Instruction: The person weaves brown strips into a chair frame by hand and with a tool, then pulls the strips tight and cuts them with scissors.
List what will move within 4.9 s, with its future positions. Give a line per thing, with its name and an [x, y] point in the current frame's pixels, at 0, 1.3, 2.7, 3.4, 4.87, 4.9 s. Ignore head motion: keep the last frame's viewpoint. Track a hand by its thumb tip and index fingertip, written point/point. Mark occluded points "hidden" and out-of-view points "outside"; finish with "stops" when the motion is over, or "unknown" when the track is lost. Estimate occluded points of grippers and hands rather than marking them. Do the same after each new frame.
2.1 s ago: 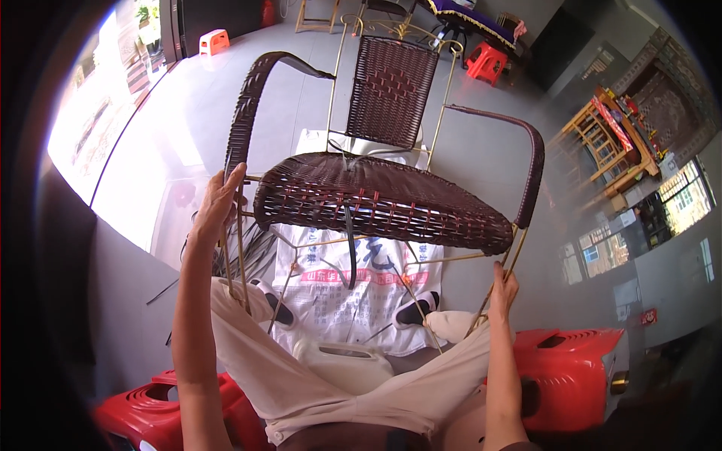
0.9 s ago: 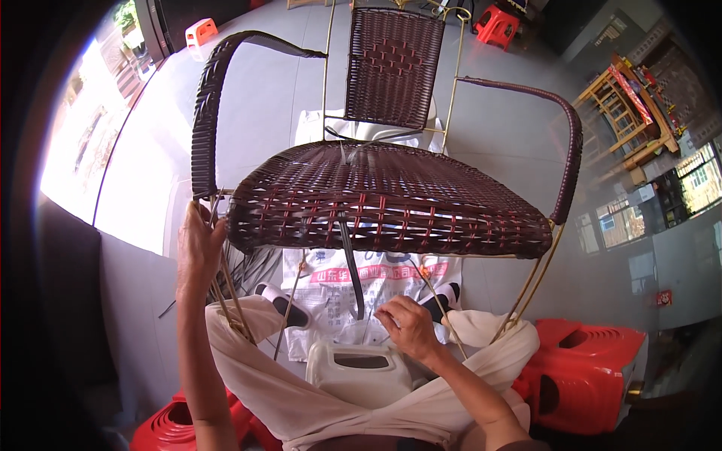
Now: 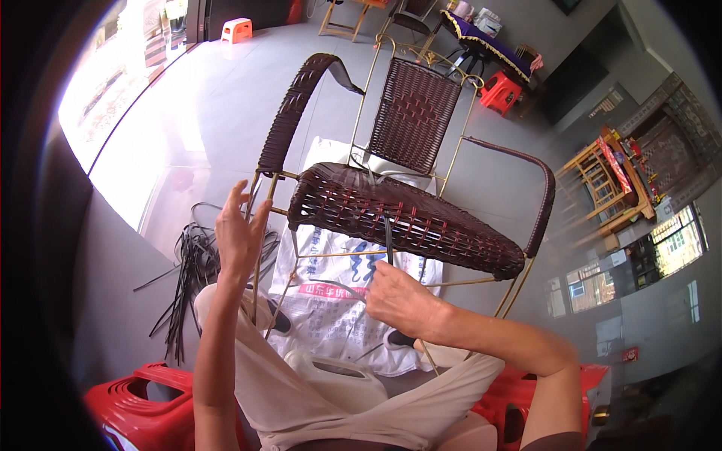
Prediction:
brown weaving strip: [389, 257] [420, 283] [430, 262] [432, 261] [432, 273] [432, 273]
thin metal weaving tool: [250, 198] [347, 317] [362, 287] [368, 281] [375, 243] [375, 243]
left hand: [267, 203]/[245, 187] [402, 320]/[396, 321] [350, 266]/[369, 233] [365, 265]/[370, 234] [371, 260]/[370, 263] [371, 260]/[370, 263]
right hand: [391, 302]/[390, 298] [426, 345]/[415, 334] [401, 212]/[402, 209] stops

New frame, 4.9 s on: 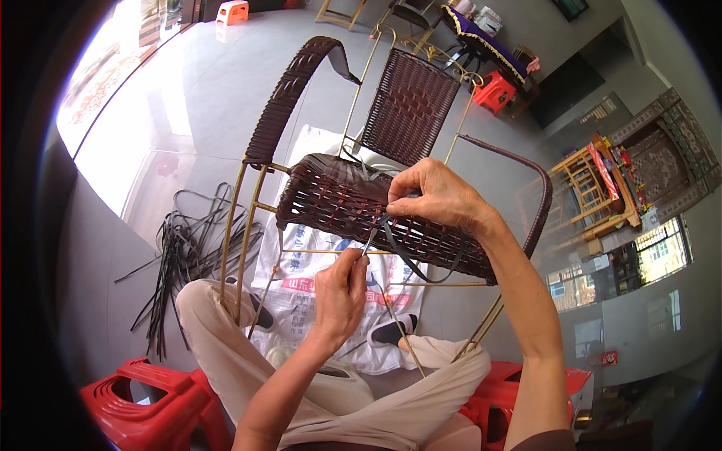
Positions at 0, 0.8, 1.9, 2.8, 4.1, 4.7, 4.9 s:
thin metal weaving tool: [368, 245] [363, 250] [364, 251] [363, 251] [355, 257] [342, 249] [344, 235]
left hand: [363, 262]/[362, 265] [356, 268]/[355, 266] [359, 269]/[357, 274] [356, 266]/[356, 260] [350, 275]/[349, 275] [372, 242]/[367, 246] [370, 237]/[366, 244]
right hand: [396, 210]/[395, 207] [386, 218]/[390, 213] stops

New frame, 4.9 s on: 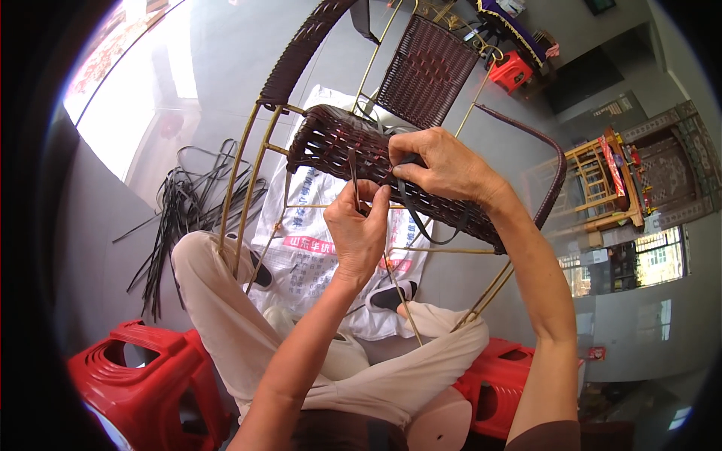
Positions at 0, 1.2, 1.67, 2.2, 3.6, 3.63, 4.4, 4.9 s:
brown weaving strip: [431, 239] [336, 261] [346, 263] [347, 278] [335, 276] [334, 275] [371, 234] [363, 253]
thin metal weaving tool: [355, 186] [246, 337] [349, 180] [356, 204] hidden hidden [290, 309] [342, 209]
left hand: [383, 190]/[377, 197] [260, 313]/[265, 313] [371, 195]/[379, 208] [361, 219]/[360, 227] [321, 318]/[323, 321] [319, 315]/[322, 317] [317, 316]/[318, 310] [379, 230]/[379, 238]
right hand: [401, 171]/[403, 160] [329, 270]/[314, 276] [341, 270]/[328, 276] [344, 276]/[342, 271] [431, 165]/[435, 171] [438, 165]/[441, 167] [356, 300]/[349, 291] [373, 324]/[364, 315]

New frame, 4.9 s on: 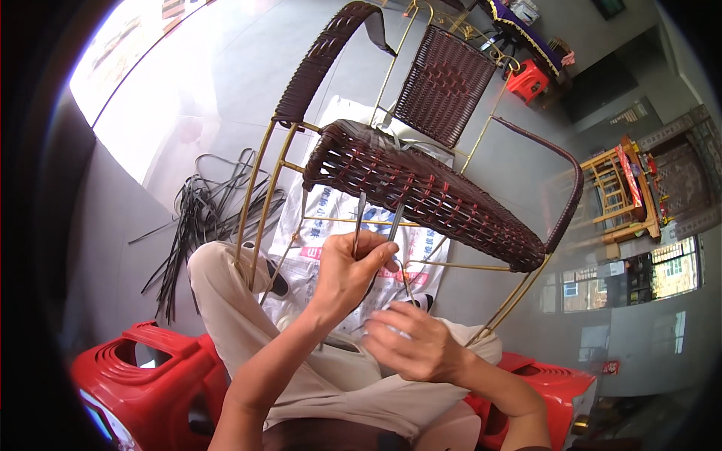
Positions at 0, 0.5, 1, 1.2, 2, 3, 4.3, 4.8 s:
brown weaving strip: [378, 271] [397, 246] [426, 265] [424, 267] [436, 281] [448, 310] [419, 281] [406, 271]
thin metal weaving tool: [358, 225] [345, 315] [289, 333] [269, 333] [329, 327] [389, 219] [391, 219] [386, 225]
left hand: [395, 248]/[394, 255] [358, 329]/[348, 327] [303, 356]/[304, 355] [282, 358]/[282, 356] [333, 342]/[332, 337] [380, 233]/[381, 239] [391, 220]/[374, 233] [390, 232]/[379, 242]
right hand: [386, 341]/[376, 331] [385, 318]/[390, 317] [411, 329]/[410, 329] [400, 333]/[405, 335] [354, 352]/[345, 335] [525, 241]/[524, 235] [448, 218]/[450, 210] [434, 201]/[441, 201]

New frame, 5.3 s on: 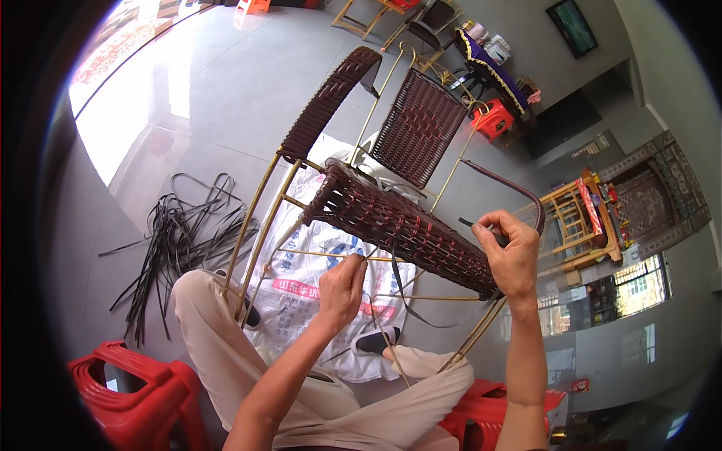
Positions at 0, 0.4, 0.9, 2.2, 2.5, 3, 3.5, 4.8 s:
brown weaving strip: [408, 309] [406, 308] [401, 308] [403, 308] [396, 312] stops
left hand: [363, 265]/[360, 266] [366, 264]/[362, 271] [370, 254]/[357, 267] [369, 246]/[365, 257] [372, 248]/[365, 261] [367, 249]/[373, 246] [361, 262]/[363, 260] [364, 260]/[357, 270]
right hand: [478, 226]/[482, 226] [467, 237]/[471, 235] [432, 238]/[435, 235] [412, 202]/[410, 202] stops

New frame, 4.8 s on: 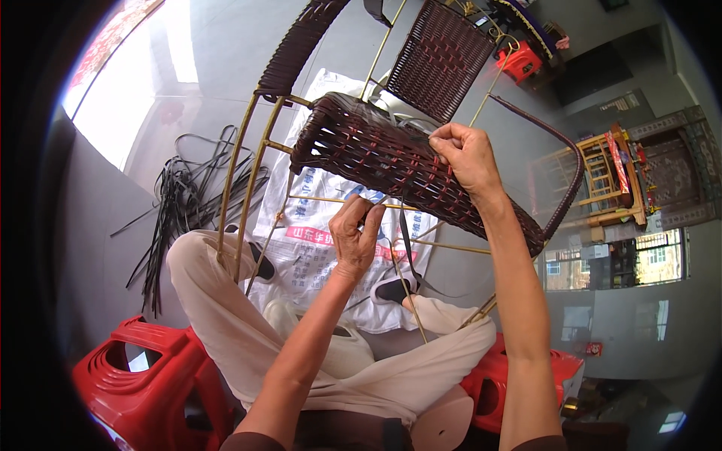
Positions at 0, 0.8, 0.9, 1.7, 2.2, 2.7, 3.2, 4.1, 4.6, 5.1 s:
brown weaving strip: [413, 268] [410, 272] [411, 271] [419, 277] [419, 287] [422, 303] [430, 288] [416, 263] [410, 267] [415, 270]
left hand: [379, 205]/[370, 217] [370, 204]/[362, 215] [369, 204]/[362, 216] [376, 206]/[367, 220] [380, 206]/[370, 219] [380, 202]/[368, 216] [382, 197]/[369, 211] [373, 210]/[356, 231] [379, 207]/[363, 229] [380, 209]/[363, 234]
right hand: [432, 142]/[431, 142] [437, 139]/[434, 142] [439, 137]/[436, 139] [422, 194]/[427, 193] [419, 199]/[417, 192] [420, 189]/[418, 183] [414, 180]/[420, 168] [414, 177]/[417, 158] [421, 177]/[430, 167] [421, 178]/[429, 166]

